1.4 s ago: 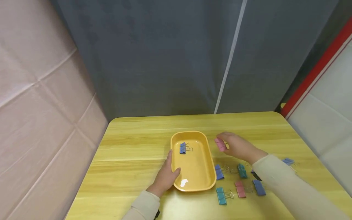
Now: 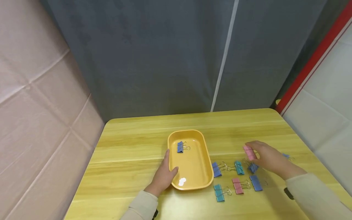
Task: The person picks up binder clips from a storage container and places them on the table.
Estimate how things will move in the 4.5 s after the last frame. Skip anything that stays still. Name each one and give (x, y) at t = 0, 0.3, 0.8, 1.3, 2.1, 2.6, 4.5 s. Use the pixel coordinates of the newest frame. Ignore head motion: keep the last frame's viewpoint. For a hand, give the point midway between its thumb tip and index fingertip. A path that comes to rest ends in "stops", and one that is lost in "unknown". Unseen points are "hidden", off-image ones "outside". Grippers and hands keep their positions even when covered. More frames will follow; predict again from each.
pink binder clip: (250, 153) (254, 157) (264, 164) (269, 170) (270, 176) hidden (272, 181)
right hand: (250, 154) (256, 158) (265, 165) (271, 170) (271, 177) unknown

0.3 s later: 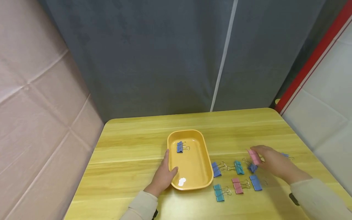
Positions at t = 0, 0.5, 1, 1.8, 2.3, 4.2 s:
pink binder clip: (254, 156) (264, 164) (269, 170) (270, 176) hidden (272, 181)
right hand: (256, 158) (264, 165) (270, 170) (270, 177) unknown

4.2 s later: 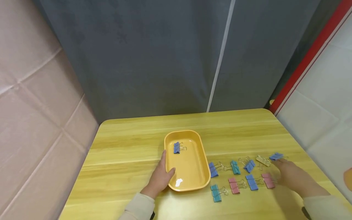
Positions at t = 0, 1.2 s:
right hand: (277, 172) (218, 136)

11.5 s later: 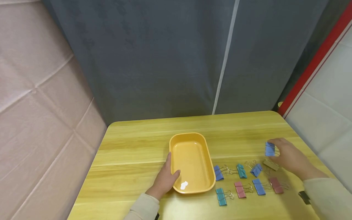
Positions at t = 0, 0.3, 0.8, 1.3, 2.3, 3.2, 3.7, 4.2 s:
blue binder clip: (270, 149) (277, 151) (285, 156) (290, 163) (295, 172) (294, 179) hidden hidden
right hand: (270, 152) (277, 153) (287, 158) (292, 164) (297, 174) (297, 181) unknown

